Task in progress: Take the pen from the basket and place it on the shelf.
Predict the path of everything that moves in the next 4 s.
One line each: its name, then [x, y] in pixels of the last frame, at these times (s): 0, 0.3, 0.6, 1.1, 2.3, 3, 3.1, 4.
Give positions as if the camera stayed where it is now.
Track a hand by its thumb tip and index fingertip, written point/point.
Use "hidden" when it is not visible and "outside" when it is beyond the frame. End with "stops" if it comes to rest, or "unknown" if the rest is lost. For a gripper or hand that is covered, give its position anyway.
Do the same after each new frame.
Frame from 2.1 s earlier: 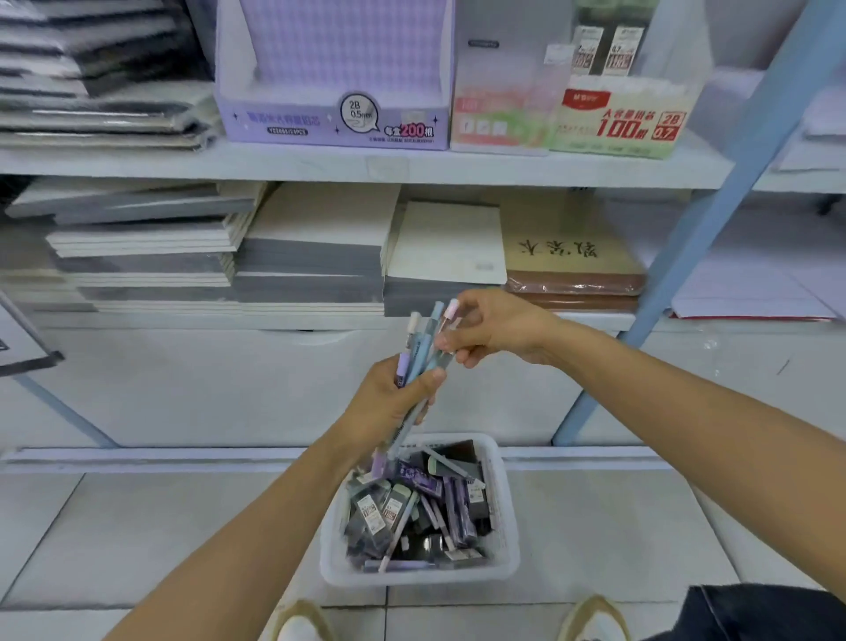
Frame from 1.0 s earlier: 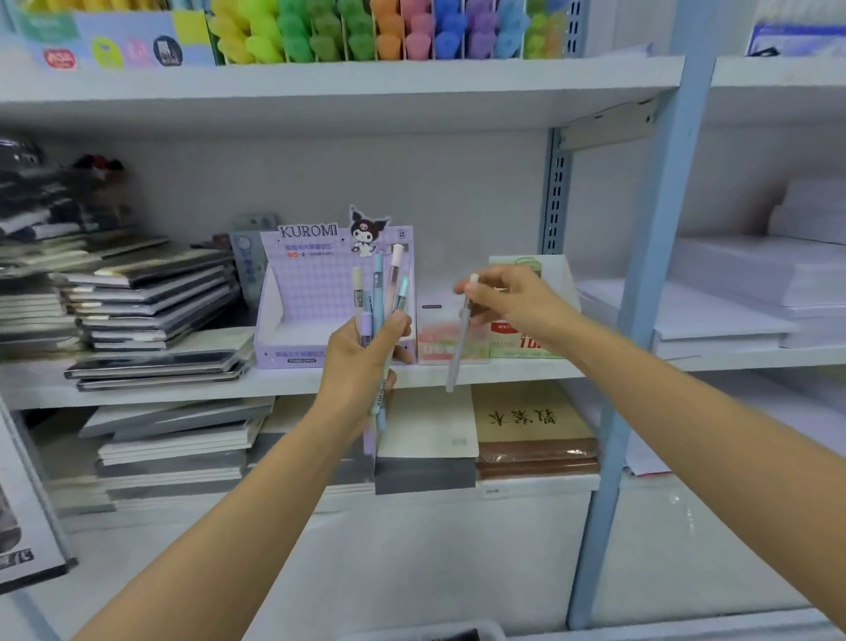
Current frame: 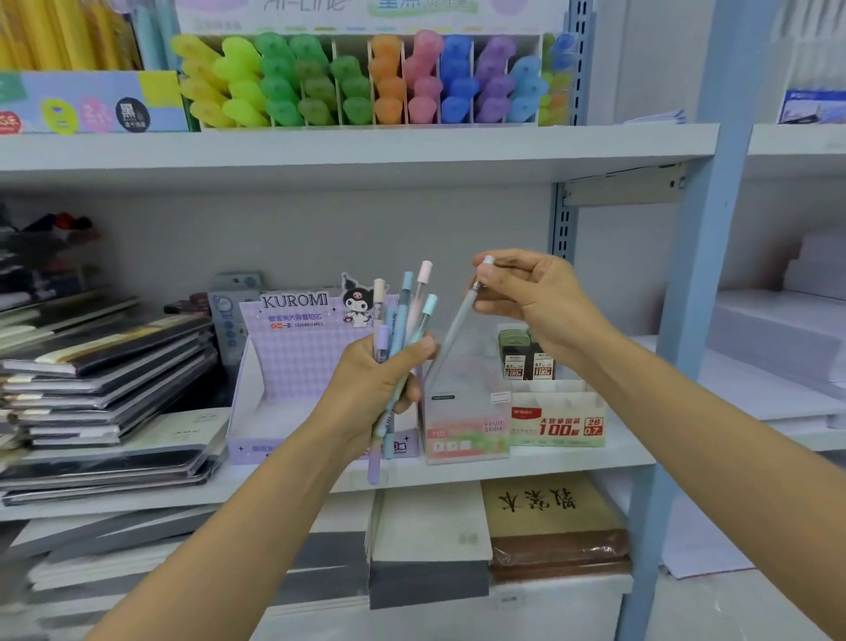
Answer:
grey pen with white cap: [457, 321] [451, 318] [431, 344] [429, 338] [429, 346] stops
pale pink pen: [412, 315] [386, 312] [389, 310] [393, 312] [444, 274] [450, 337] stops
mint green gradient pen: [407, 361] [383, 356] [388, 352] [390, 353] [394, 363] [386, 361] [387, 361] [397, 365]
dusty blue pen: [399, 330] [375, 325] [378, 322] [381, 323] [391, 325] [380, 329] [381, 329] [392, 333]
sky blue pen: [389, 416] [371, 413] [374, 409] [375, 411] [372, 414] [370, 415] [372, 415] [380, 418]
beige pen with cream cap: [378, 311] [353, 309] [357, 308] [361, 310] [371, 311] [358, 315] [360, 315] [371, 320]
purple gradient pen: [378, 404] [356, 400] [360, 397] [362, 398] [362, 399] [358, 402] [359, 402] [368, 406]
left hand: [430, 340]/[430, 352] [392, 323]/[406, 339] [396, 322]/[409, 336] [400, 325]/[411, 339] [407, 330]/[416, 347] [394, 330]/[412, 344] [395, 330]/[413, 344] [406, 337]/[420, 348]
right hand: [480, 272]/[472, 262] [463, 286]/[457, 276] [436, 312]/[429, 309] [434, 302]/[429, 301] [473, 240]/[464, 240] [454, 307]/[452, 310] [455, 304]/[453, 306] [447, 302]/[446, 296]

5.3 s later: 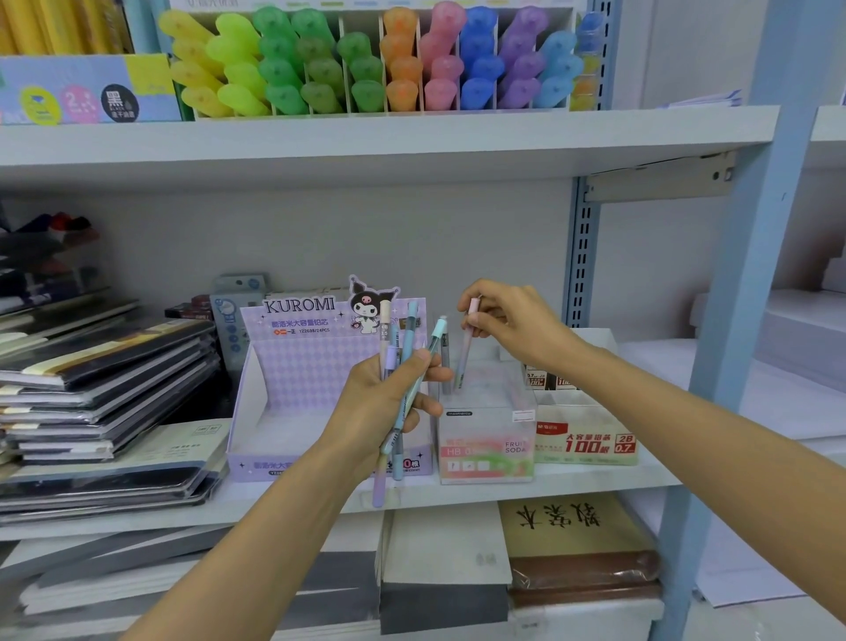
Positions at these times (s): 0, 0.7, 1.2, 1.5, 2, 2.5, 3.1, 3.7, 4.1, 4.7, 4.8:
pale pink pen: [467, 344] [461, 352] [475, 359] stops
mint green gradient pen: [415, 381] [417, 380] [496, 290] [485, 337] [474, 349] [479, 359] stops
dusty blue pen: [407, 344] [408, 343] [410, 344] [420, 346] [426, 359] [431, 358] [512, 305] [495, 346] [487, 355] [495, 360] [495, 360]
sky blue pen: [398, 439] [399, 438] [401, 426] hidden hidden hidden [412, 395] [422, 384] [427, 390] [488, 313] [492, 311]
beige pen with cream cap: [385, 332] [385, 329] [388, 316] [401, 325] [408, 340] [413, 340] [411, 326] [417, 336] [420, 345] [430, 335] [431, 335]
purple gradient pen: [383, 427] [384, 424] [387, 411] [393, 417] [394, 428] [399, 429] [395, 409] [395, 415] [397, 428] stops
left hand: [424, 351]/[435, 364] [427, 346]/[438, 357] [413, 326]/[440, 345] [419, 338]/[444, 355] [424, 350]/[445, 367] [433, 345]/[457, 358] [421, 358]/[440, 351] [434, 344]/[460, 353] [437, 354]/[462, 362] [447, 346]/[476, 365] [447, 348]/[469, 369]
right hand: [471, 313]/[462, 308] [460, 308]/[458, 301] [523, 246]/[513, 254] [487, 299]/[484, 306] [468, 311]/[469, 294] [476, 295]/[471, 285] [522, 264]/[517, 266] [491, 312]/[489, 308] [489, 318]/[488, 312] [508, 267]/[497, 272] [510, 274]/[497, 277]

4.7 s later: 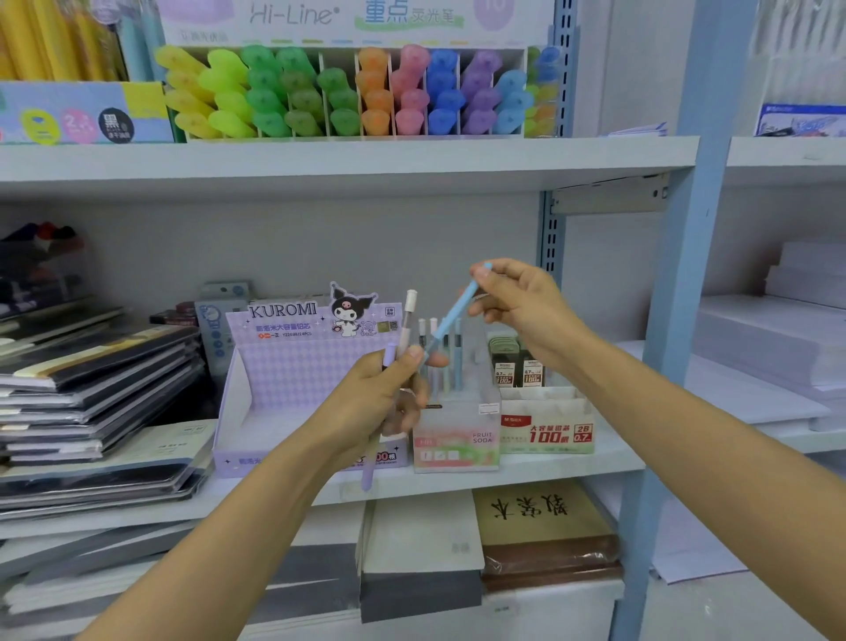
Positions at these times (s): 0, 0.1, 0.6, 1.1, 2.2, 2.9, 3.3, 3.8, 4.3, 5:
sky blue pen: [453, 315] [457, 313] [449, 348] [465, 291] [476, 348] [474, 348] [471, 364] stops
beige pen with cream cap: [404, 336] [404, 335] [351, 311] [399, 315] [401, 343] [403, 345] [403, 343] [421, 335] [439, 310] [435, 346]
purple gradient pen: [377, 420] [375, 419] [355, 386] [381, 398] [381, 427] [374, 427] [371, 426] [363, 420] [362, 412] [374, 411]
left hand: [419, 345]/[446, 363] [419, 347]/[440, 366] [396, 324]/[394, 348] [447, 341]/[447, 346] [409, 359]/[431, 372] [410, 358]/[430, 376] [411, 354]/[431, 371] [397, 349]/[401, 377] [380, 364]/[403, 367] [422, 403]/[428, 403]
right hand: [475, 274]/[465, 278] [476, 280]/[465, 283] [475, 357]/[468, 348] [454, 312]/[453, 308] [470, 321]/[468, 315] [467, 322]/[469, 313] [467, 299]/[468, 293] [444, 281]/[439, 286] [464, 269]/[459, 273] [441, 312]/[439, 317]

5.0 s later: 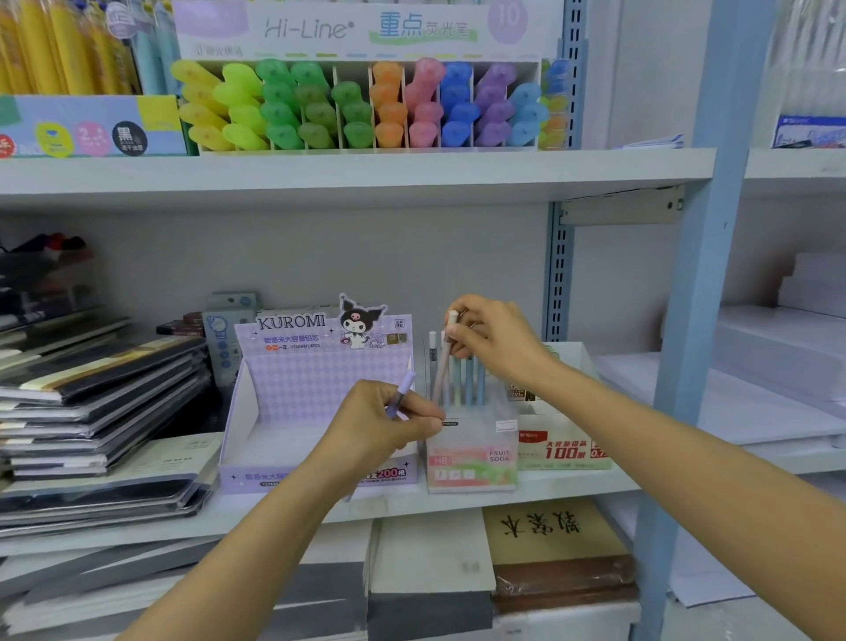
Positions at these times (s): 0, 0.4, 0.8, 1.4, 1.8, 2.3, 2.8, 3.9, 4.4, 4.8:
purple gradient pen: [383, 426] [380, 425] [388, 420] [468, 304] [454, 363] [448, 371] stops
left hand: [434, 419]/[440, 419] [382, 396]/[405, 385] [403, 380]/[422, 375] [426, 414]/[431, 380] [430, 455]/[446, 405] [431, 456]/[449, 400] outside outside outside outside
right hand: [452, 325]/[450, 329] [439, 342]/[441, 332] [424, 318]/[416, 320] [504, 263]/[499, 266] [461, 327]/[459, 330] [447, 340]/[450, 338] outside outside outside outside

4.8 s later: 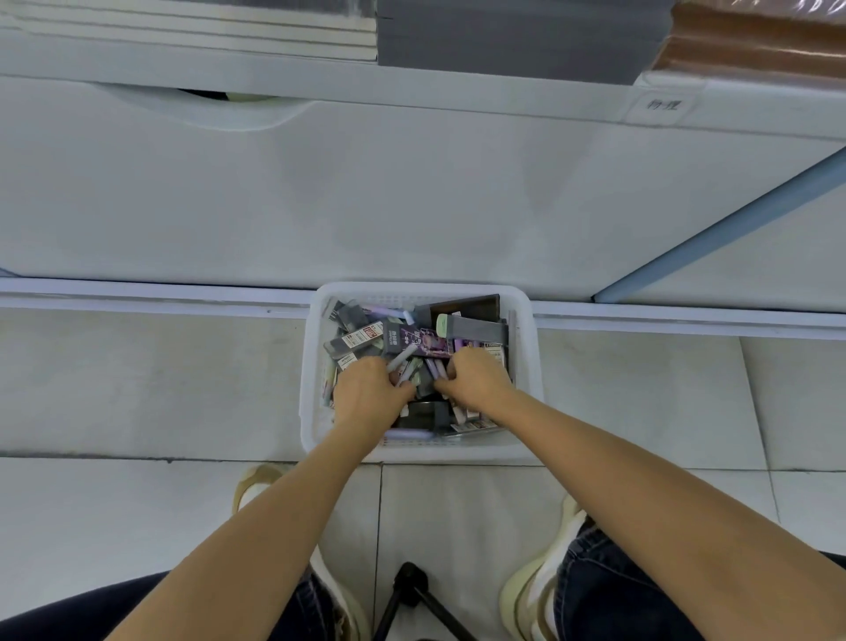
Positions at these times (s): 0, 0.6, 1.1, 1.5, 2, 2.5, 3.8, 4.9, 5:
beige pen with cream cap: hidden [454, 390] [501, 180] hidden hidden hidden hidden hidden hidden
grey pen with white cap: hidden [365, 362] [332, 135] hidden hidden hidden hidden hidden hidden
left hand: [405, 376]/[390, 385] [379, 355]/[384, 376] [378, 110]/[417, 164] unknown
right hand: [435, 380]/[461, 385] [437, 395]/[469, 406] [483, 188]/[476, 240] unknown

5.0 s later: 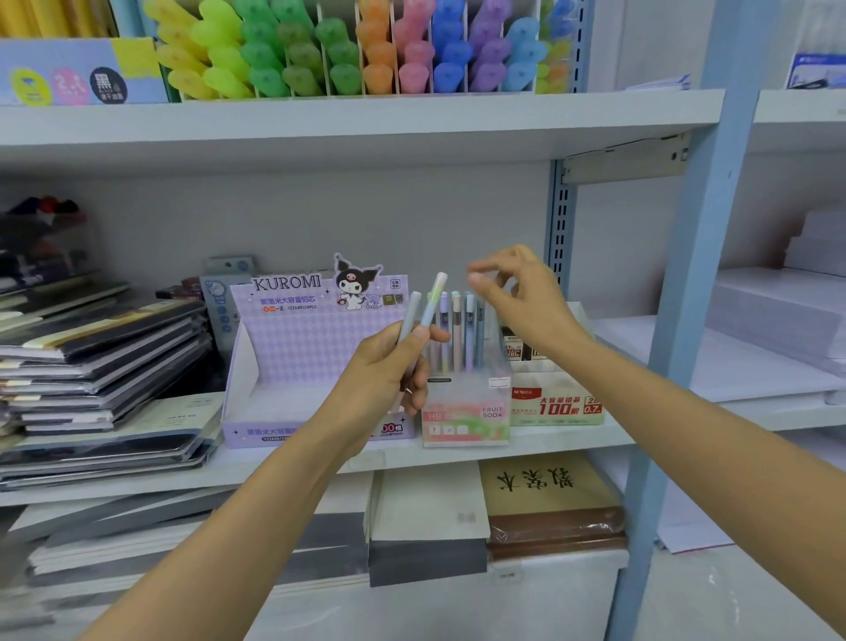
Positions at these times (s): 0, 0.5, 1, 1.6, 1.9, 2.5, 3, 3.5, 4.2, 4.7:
pastel gradient pen with pink cap: [426, 320] [416, 313] [458, 320] [494, 278] [487, 323] [483, 335] [486, 351] stops
grey pen with white cap: [403, 337] [344, 333] [392, 301] [430, 308] [417, 311] [423, 314] [448, 311] [409, 318] [443, 331] [439, 335]
left hand: [423, 326]/[449, 339] [393, 315]/[395, 326] [438, 295]/[429, 285] [440, 309]/[440, 302] [422, 314]/[438, 316] [429, 321]/[447, 312] [435, 330]/[441, 325] [396, 302]/[395, 280] [416, 401]/[433, 364] [426, 417]/[440, 361]
right hand: [470, 276]/[467, 269] [471, 305]/[461, 297] [450, 313]/[439, 304] [500, 252]/[498, 242] [487, 291]/[490, 286] [480, 299]/[481, 292] [478, 274]/[470, 279] [455, 321]/[446, 318] [447, 286]/[442, 290] [433, 299]/[436, 291]

